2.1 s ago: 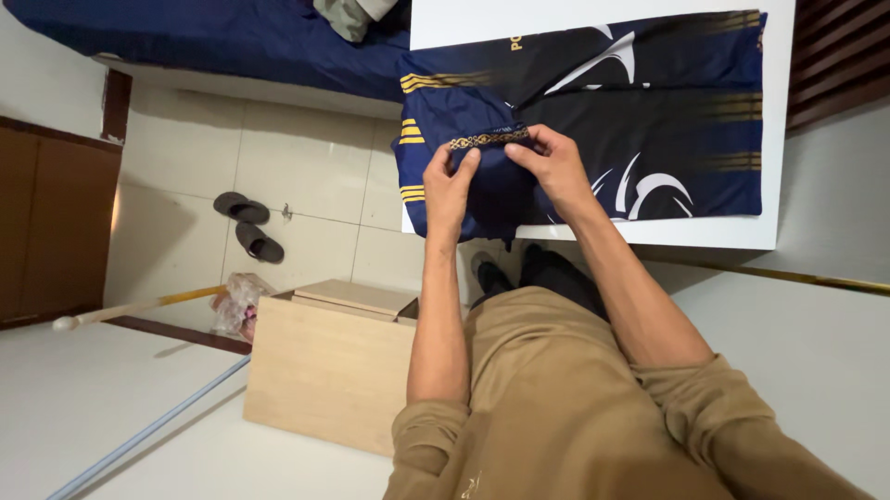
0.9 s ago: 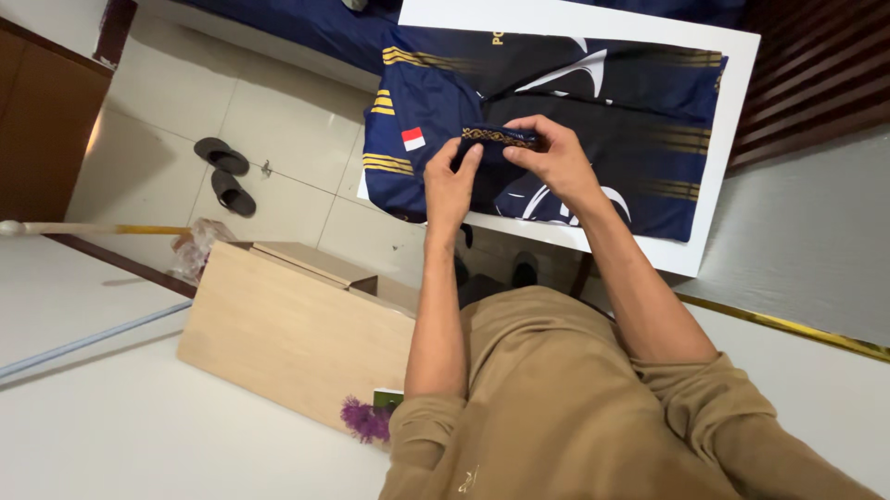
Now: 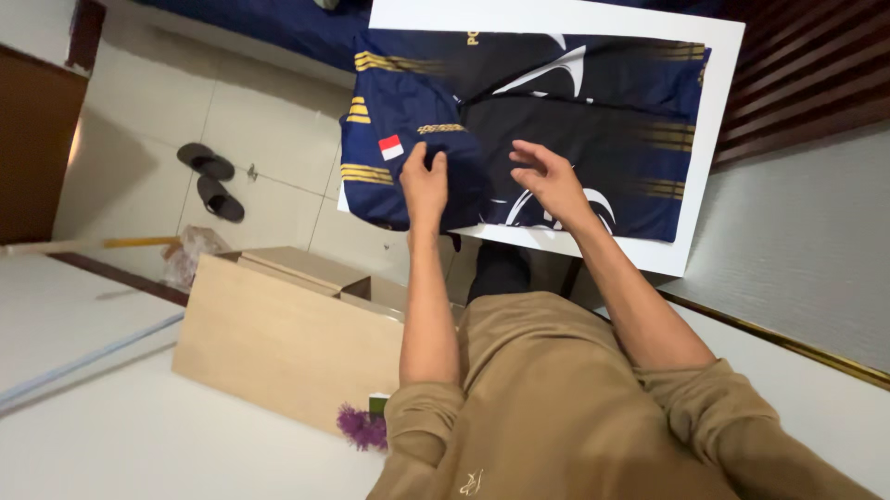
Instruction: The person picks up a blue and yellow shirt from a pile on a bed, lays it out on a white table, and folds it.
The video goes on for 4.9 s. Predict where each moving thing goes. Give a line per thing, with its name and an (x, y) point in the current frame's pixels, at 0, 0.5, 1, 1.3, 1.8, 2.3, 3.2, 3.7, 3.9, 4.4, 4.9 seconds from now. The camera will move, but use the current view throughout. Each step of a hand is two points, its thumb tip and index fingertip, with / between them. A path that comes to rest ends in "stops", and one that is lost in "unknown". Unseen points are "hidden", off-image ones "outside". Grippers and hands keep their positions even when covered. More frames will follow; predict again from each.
navy and black jersey with yellow stripes: (520, 131) (535, 118) (530, 109) (528, 101) (525, 98) (533, 100) (531, 86) (528, 85) (528, 92) (512, 106) (515, 127)
left hand: (440, 150)/(423, 140) (445, 121)/(425, 97) (523, 106)/(539, 68) (535, 114)/(550, 84) (532, 107)/(546, 80) (492, 72)/(488, 44) (500, 61)/(490, 22) (484, 78)/(482, 49) (480, 117)/(478, 86) (444, 160)/(421, 130) (427, 173)/(411, 166)
right hand: (516, 174)/(516, 144) (539, 141)/(537, 121) (567, 116)/(564, 80) (575, 120)/(578, 74) (583, 125)/(584, 83) (569, 103)/(575, 67) (566, 91)/(580, 54) (559, 105)/(565, 67) (534, 130)/(537, 95) (514, 179)/(513, 148) (509, 195)/(506, 177)

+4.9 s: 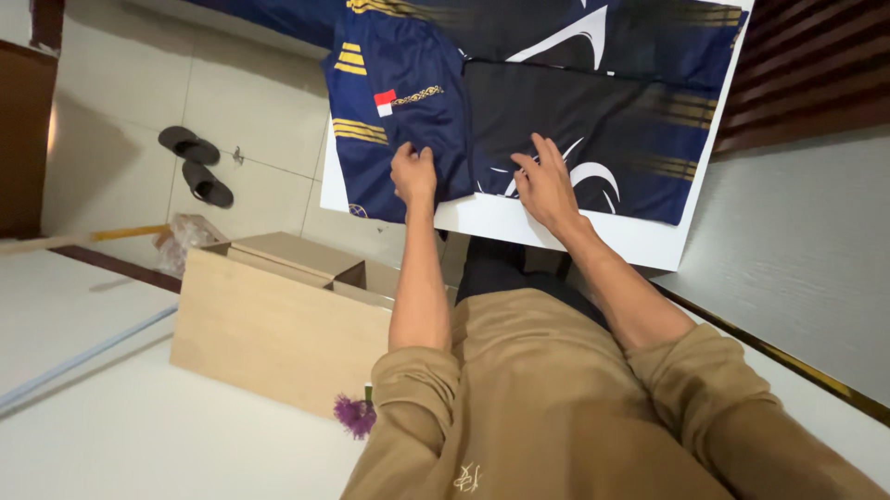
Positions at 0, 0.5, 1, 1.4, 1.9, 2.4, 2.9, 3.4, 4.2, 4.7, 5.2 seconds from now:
navy and black jersey with yellow stripes: (523, 100) (520, 96) (525, 96) (529, 84) (503, 61) (497, 50) (510, 40) (550, 34) (565, 41) (566, 43) (562, 48)
left hand: (427, 151)/(410, 144) (436, 140)/(438, 158) (418, 137)/(433, 135) (404, 79)/(414, 70) (384, 40)/(398, 47) (391, 31)/(399, 28) (437, 7)/outside outside (557, 10)/outside outside outside
right hand: (519, 175)/(515, 155) (480, 132)/(484, 120) (472, 133)/(476, 131) (459, 107)/(460, 95) (428, 46)/(427, 37) (430, 48)/(439, 28) (464, 18)/outside outside outside outside outside

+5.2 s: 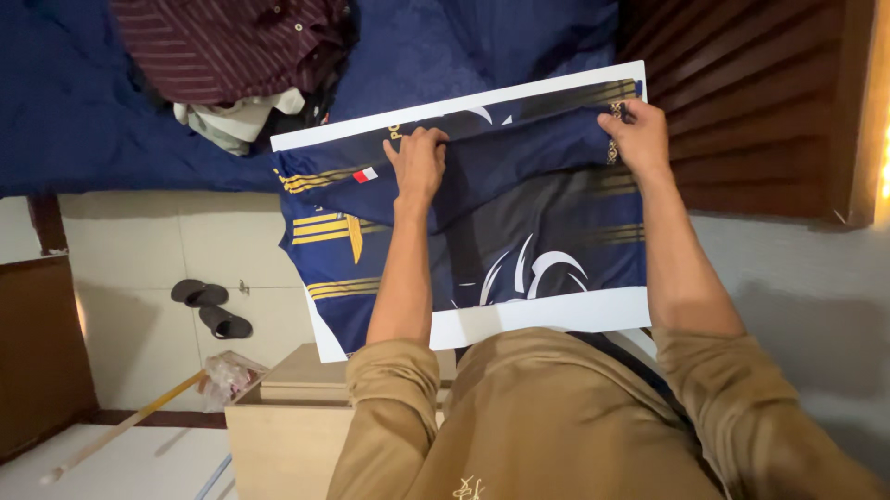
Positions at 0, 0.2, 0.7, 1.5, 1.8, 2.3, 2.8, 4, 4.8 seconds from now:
left hand: (439, 147)/(444, 139) (447, 138)/(452, 129) (446, 131)/(451, 118) (377, 188)/(350, 165) (370, 189)/(343, 163) (353, 186)/(330, 156) (312, 195)/(294, 166) (391, 254)/(381, 222) (403, 262)/(391, 224)
right hand: (601, 118)/(605, 115) (603, 119)/(608, 106) (601, 116)/(619, 82) (451, 182)/(452, 149) (446, 186)/(450, 149) (442, 196)/(441, 157) (403, 230)/(394, 198) (427, 259)/(434, 227) (451, 274)/(455, 239)

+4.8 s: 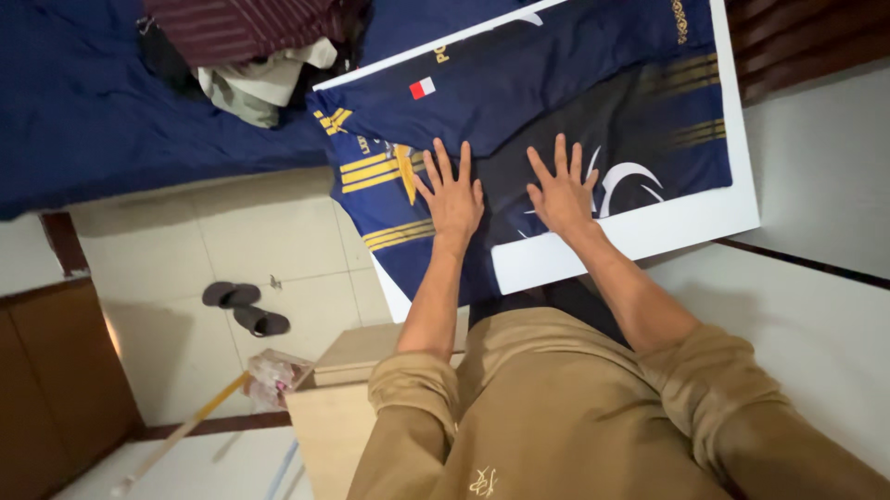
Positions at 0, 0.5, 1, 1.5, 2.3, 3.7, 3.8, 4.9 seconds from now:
navy and black jersey with yellow stripes: (520, 133) (520, 133) (520, 133) (520, 133) (527, 149) (535, 148) (538, 149) (533, 141)
left hand: (478, 185)/(464, 143) (548, 242)/(544, 208) (545, 254)/(539, 222) (540, 258)/(540, 248) (551, 259)/(550, 253) (530, 268)/(537, 254) (530, 266)/(537, 252) (511, 190)/(509, 185)
right hand: (530, 190)/(531, 151) (606, 221)/(601, 186) (647, 237)/(637, 207) (660, 240)/(648, 213) (693, 230)/(661, 214) (730, 203)/(712, 196) (733, 199)/(719, 194) (722, 116)/(704, 102)

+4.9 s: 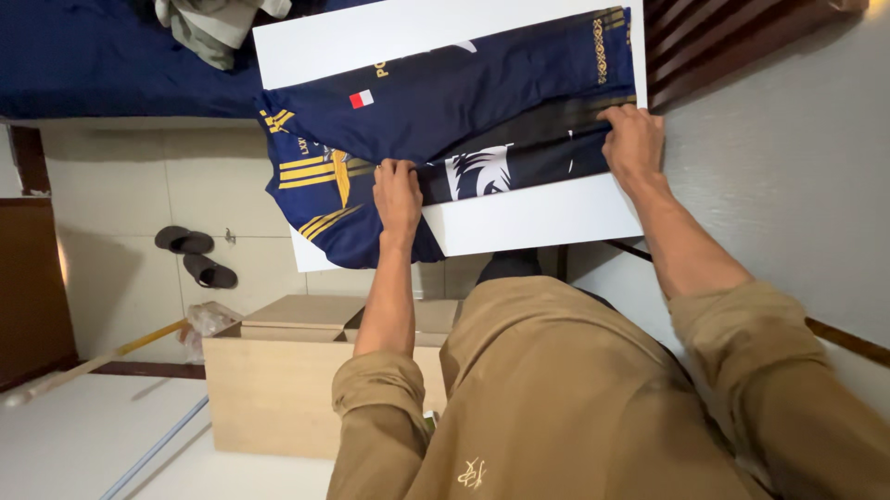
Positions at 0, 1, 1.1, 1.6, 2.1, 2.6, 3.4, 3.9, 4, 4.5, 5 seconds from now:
navy and black jersey with yellow stripes: (452, 131) (452, 126) (454, 126) (456, 128) (455, 130) (449, 143) (434, 151) (422, 152) (411, 153) (410, 154) (405, 135)
left hand: (413, 171)/(412, 166) (482, 188)/(489, 166) (481, 190)/(489, 162) (477, 194)/(484, 160) (470, 204)/(481, 177) (419, 255)/(415, 226) (403, 258)/(403, 225) (376, 253)/(383, 221) (357, 251)/(364, 222) (310, 259)/(321, 233) (280, 194)/(281, 184)
right hand: (616, 134)/(601, 117) (564, 161)/(565, 127) (566, 162)/(568, 127) (564, 170)/(565, 133) (506, 217)/(492, 185) (508, 221)/(490, 193) (427, 254)/(422, 240) (421, 246)/(419, 235) (413, 240)/(412, 229) (405, 189)/(402, 177) (398, 154)/(396, 142)

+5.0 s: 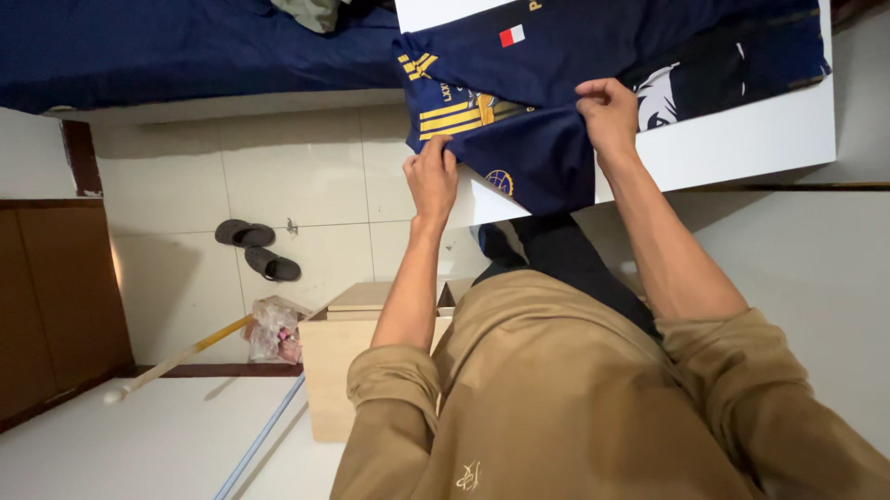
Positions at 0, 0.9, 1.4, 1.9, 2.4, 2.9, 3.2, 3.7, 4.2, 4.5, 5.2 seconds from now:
navy and black jersey with yellow stripes: (601, 81) (601, 70) (602, 66) (592, 84) (603, 79) (615, 72) (614, 69) (615, 67) (626, 61) stops
left hand: (447, 152)/(448, 141) (441, 134)/(436, 117) (434, 155)/(431, 121) (446, 174)/(442, 133) (482, 143)/(480, 114) (595, 113)/(602, 92) (597, 103)/(601, 95) (596, 96)/(598, 81) (633, 103)/(642, 64) (643, 111)/(649, 74) (660, 112)/(642, 72)
right hand: (580, 105)/(580, 91) (558, 94)/(557, 84) (557, 106)/(554, 83) (540, 177)/(530, 148) (581, 141)/(572, 120) (675, 97)/(663, 80) (708, 85)/(693, 69) (727, 63)/(716, 49) (762, 61)/(754, 38) (728, 83)/(739, 52) (716, 96)/(738, 47)

